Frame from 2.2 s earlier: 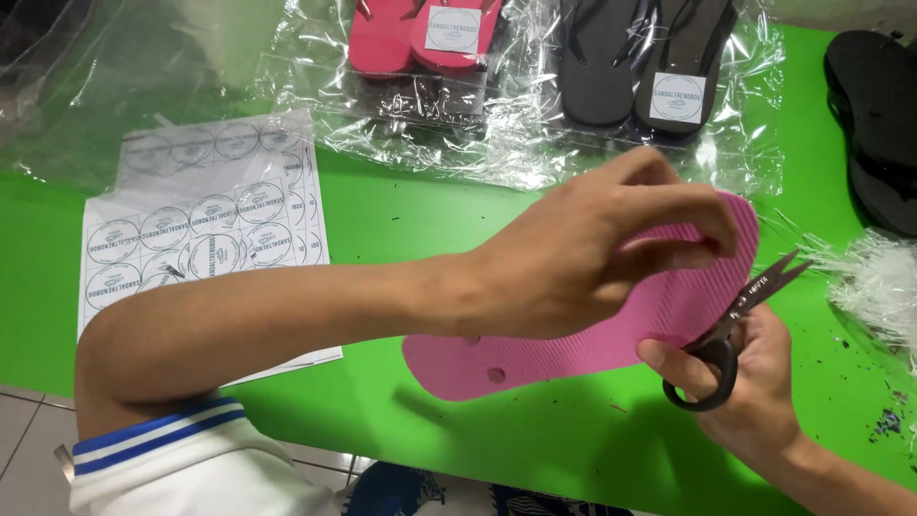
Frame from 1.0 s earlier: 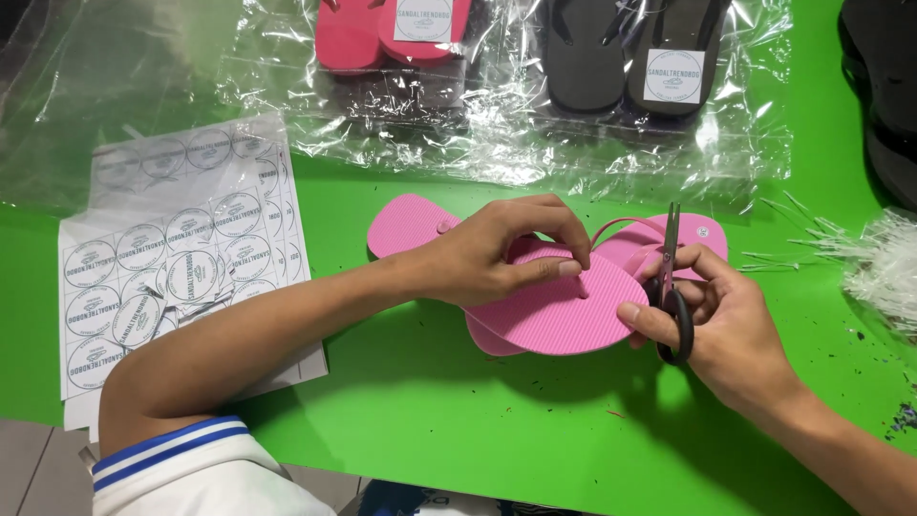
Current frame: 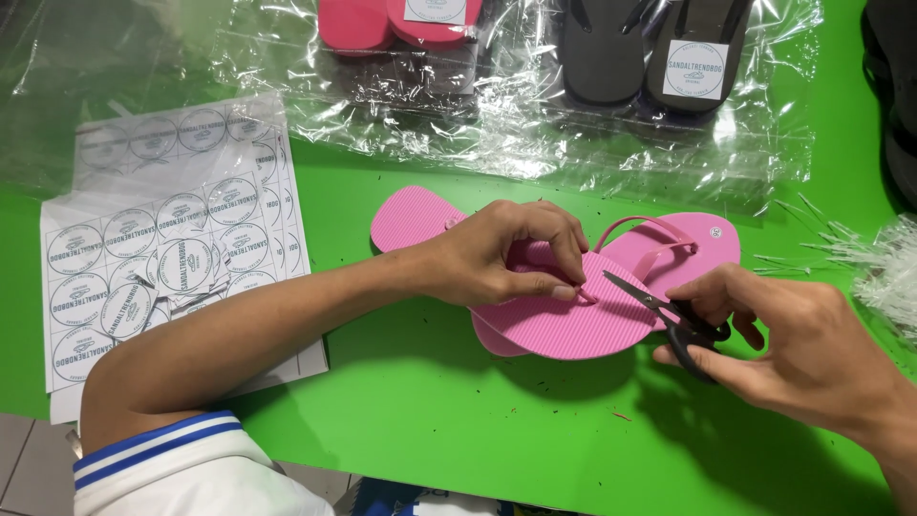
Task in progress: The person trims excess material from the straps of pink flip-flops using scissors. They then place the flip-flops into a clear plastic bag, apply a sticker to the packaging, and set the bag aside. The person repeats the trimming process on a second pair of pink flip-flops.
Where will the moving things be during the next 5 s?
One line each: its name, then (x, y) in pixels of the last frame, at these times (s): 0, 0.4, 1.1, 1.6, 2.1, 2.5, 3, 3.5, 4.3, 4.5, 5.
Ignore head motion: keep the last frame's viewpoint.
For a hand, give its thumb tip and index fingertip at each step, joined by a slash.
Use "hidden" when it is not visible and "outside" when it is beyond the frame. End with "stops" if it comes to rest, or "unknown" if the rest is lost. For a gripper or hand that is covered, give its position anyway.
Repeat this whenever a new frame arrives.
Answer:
black-handled scissors: (673, 317) (661, 326) (655, 324) (654, 324) (656, 325) (656, 324) (654, 333) (656, 327) (657, 325) (665, 325) (660, 316)
left hand: (570, 299)/(573, 285) (568, 302)/(572, 290) (566, 309)/(566, 297) (561, 302)/(565, 294) (563, 302)/(566, 294) (562, 304)/(566, 293) (568, 303)/(570, 263) (568, 302)/(569, 265) (566, 303)/(569, 267) (568, 303)/(568, 267) (570, 294)/(585, 281)
right hand: (673, 365)/(678, 309) (673, 371)/(667, 316) (675, 353)/(660, 306) (672, 359)/(663, 311) (673, 357)/(664, 309) (676, 353)/(661, 304) (664, 375)/(663, 321) (671, 365)/(663, 312) (674, 360)/(665, 314) (658, 366)/(666, 334) (660, 365)/(670, 312)

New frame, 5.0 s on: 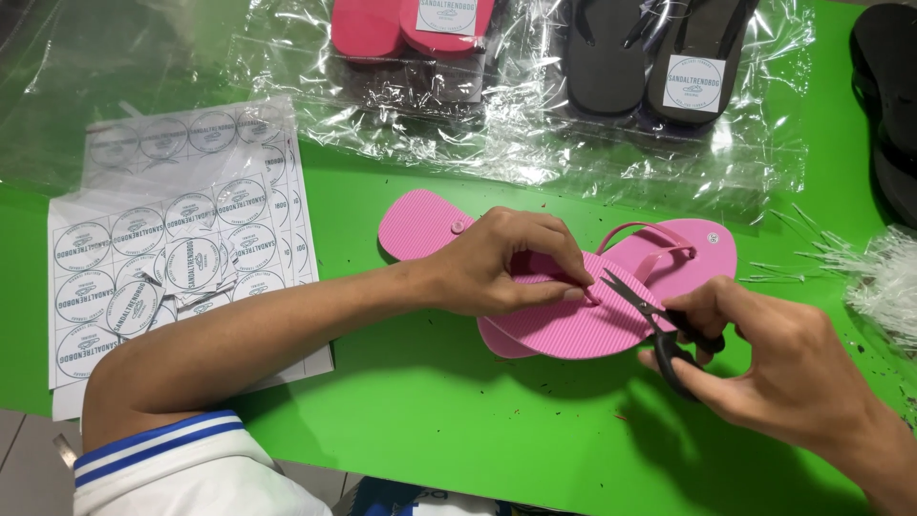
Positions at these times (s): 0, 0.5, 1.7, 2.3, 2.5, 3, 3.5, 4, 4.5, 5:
black-handled scissors: (661, 320) (660, 289) (658, 379) (654, 384) (643, 381) (637, 370) (640, 368) (678, 348) (702, 335) (692, 304)
pink flip-flop: (533, 308) (533, 305) (542, 291) (541, 291) (540, 290) (542, 287) (540, 287) (541, 284) (541, 295) (545, 304)
left hand: (574, 296)/(590, 283) (569, 290)/(585, 283) (580, 323)/(593, 275) (578, 321)/(582, 274) (579, 322)/(582, 274) (578, 317)/(580, 272) (578, 322)/(578, 272) (575, 319)/(573, 274) (579, 314)/(585, 312) (563, 393)/(597, 305)
right hand: (660, 367)/(670, 315) (672, 301)/(668, 268) (643, 409)/(653, 395) (636, 416)/(658, 405) (628, 417)/(661, 396) (631, 408)/(655, 381) (631, 410)/(665, 394) (682, 373)/(679, 375) (680, 367)/(699, 338) (675, 337)/(706, 263)

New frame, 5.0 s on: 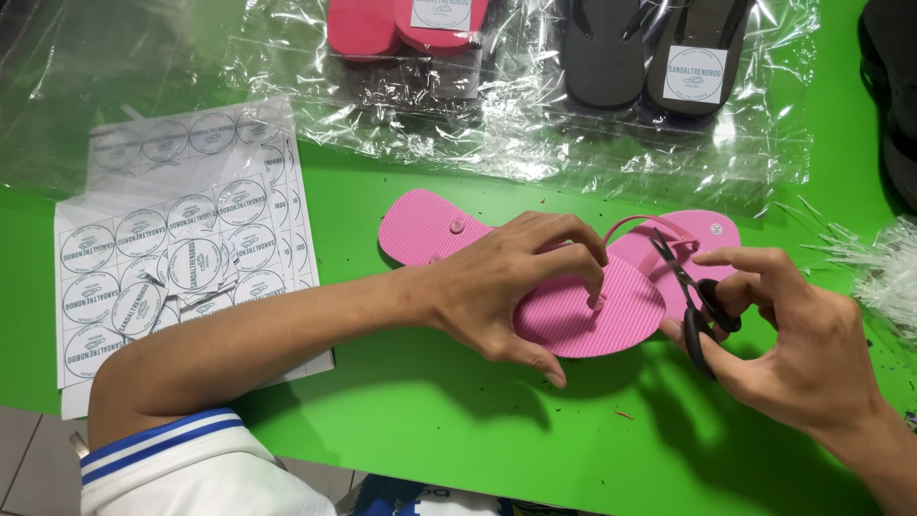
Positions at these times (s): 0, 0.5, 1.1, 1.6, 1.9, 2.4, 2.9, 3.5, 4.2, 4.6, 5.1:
black-handled scissors: (692, 297) (700, 284) (717, 289) (839, 237) (891, 220) (876, 221) (840, 245) (837, 273) (774, 267) (777, 296) (676, 352)
pink flip-flop: (542, 298) (546, 304) (566, 261) (635, 261) (676, 251) (693, 218) (701, 218) (706, 221) (625, 235) (633, 269) (574, 317)
left hand: (559, 387)/(594, 298) (564, 389)/(610, 297) (588, 325)/(606, 232) (596, 239)/(599, 194) (561, 301)/(599, 261) (578, 280)/(603, 239) (587, 291)/(606, 256) (614, 375)/(614, 191) (543, 302)/(616, 282) (563, 312)/(598, 296) (591, 298)/(624, 285)
right hand: (675, 331)/(706, 255) (676, 320)/(726, 223) (690, 313)/(710, 244) (770, 260)/(785, 218) (836, 207)/(852, 169) (827, 217)/(855, 181) (763, 256)/(807, 231) (760, 282)/(812, 256) (720, 291)/(772, 262) (705, 315)/(781, 290) (638, 359)/(689, 325)

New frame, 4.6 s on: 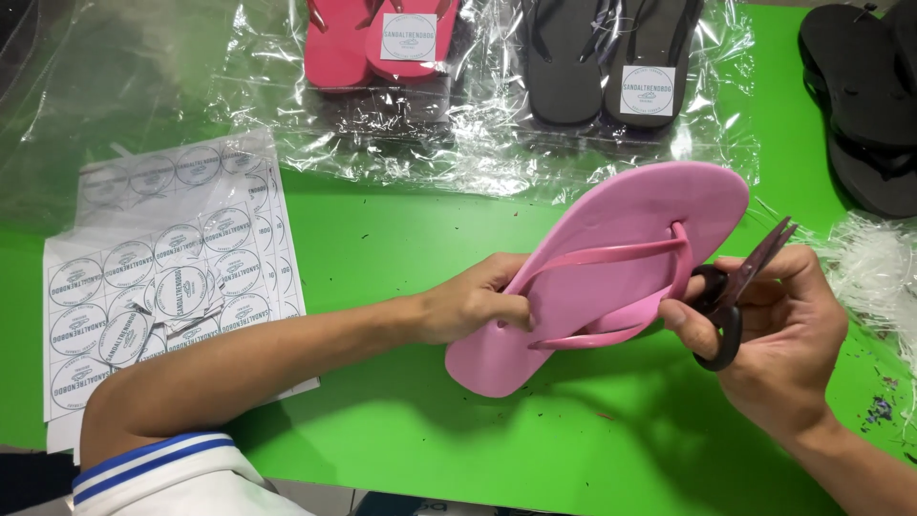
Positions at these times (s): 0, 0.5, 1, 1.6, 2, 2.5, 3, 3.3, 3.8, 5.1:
black-handled scissors: (731, 291) (642, 350) (644, 343) (679, 311) (677, 309) (682, 310) (674, 317) (661, 320) (665, 316) (824, 225)
pink flip-flop: (595, 272) (543, 321) (547, 311) (550, 310) (550, 307) (549, 304) (542, 294) (535, 284) (529, 240) (590, 285)
left hand: (532, 317)/(566, 300) (557, 302)/(587, 288) (565, 287)/(577, 275) (560, 286)/(576, 270) (559, 281)/(576, 268) (557, 277)/(573, 266) (551, 263)/(566, 255) (543, 240)/(554, 236) (500, 179)/(531, 187) (486, 184)/(519, 162)
right hand: (668, 313)/(734, 285) (608, 359)/(653, 323) (620, 377)/(657, 320) (668, 341)/(694, 293) (686, 318)/(684, 286) (676, 328)/(692, 297) (653, 362)/(681, 315) (642, 361)/(668, 308) (642, 346)/(670, 298) (759, 248)/(803, 195)

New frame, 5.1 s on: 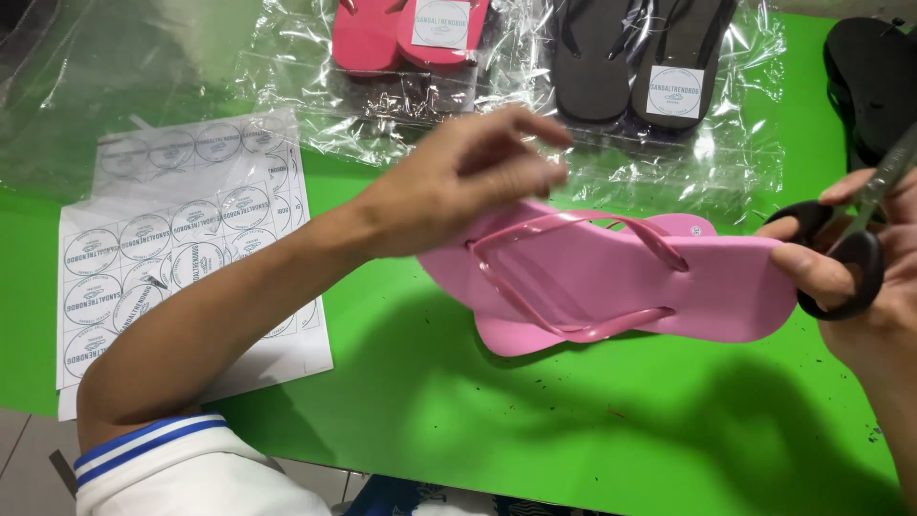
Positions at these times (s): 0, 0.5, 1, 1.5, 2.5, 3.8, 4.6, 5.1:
black-handled scissors: (853, 229) (749, 190) (640, 332) (634, 336) (630, 336) (719, 284) (735, 250) (728, 247)
pink flip-flop: (609, 280) (561, 320) (561, 267) (566, 275) (566, 302) (629, 180) (520, 111) (545, 148)
left hand: (536, 164)/(559, 148) (587, 308)/(602, 295) (578, 245)/(583, 222) (575, 261)/(576, 246) (573, 282)/(558, 280) (558, 238)/(589, 182) (513, 129)/(513, 75) (526, 141)/(543, 107)
right hand: (785, 249)/(832, 199) (681, 226)/(745, 170) (624, 360)/(634, 336) (618, 368)/(632, 336) (604, 369)/(627, 341) (697, 316)/(696, 279) (692, 270)/(735, 254) (686, 265)/(724, 250)

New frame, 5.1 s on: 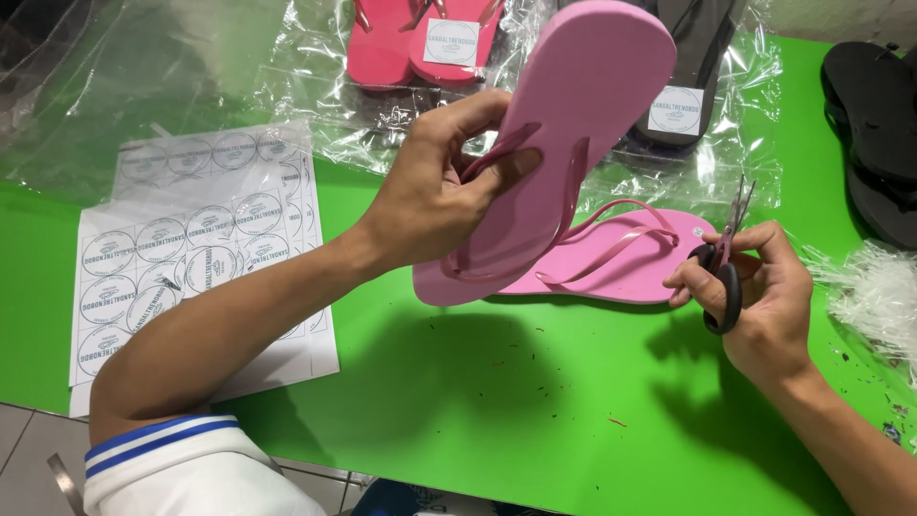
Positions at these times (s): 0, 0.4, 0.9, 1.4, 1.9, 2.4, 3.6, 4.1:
black-handled scissors: (724, 258) (725, 254) (714, 247) (687, 243) (786, 257) (764, 307) (730, 280) (742, 292)
pink flip-flop: (545, 158) (527, 186) (457, 189) (381, 262) (402, 258) stops
pink flip-flop with size sticker: (602, 261) (602, 261) (602, 261) (587, 250) (686, 292) (680, 321) (635, 283) (658, 294)
left hand: (527, 153)/(545, 121) (545, 165)/(542, 145) (489, 153)/(490, 153) (413, 279)/(420, 269) (511, 289)/(523, 240) (643, 279)/(665, 239) (607, 212)/(611, 187) (637, 217)/(633, 186)
right hand: (682, 275)/(720, 261) (684, 265)/(725, 251) (673, 257)/(726, 213) (664, 248)/(703, 212) (722, 249)/(801, 222) (692, 312)/(764, 259) (669, 298)/(697, 251) (675, 315)/(710, 242)

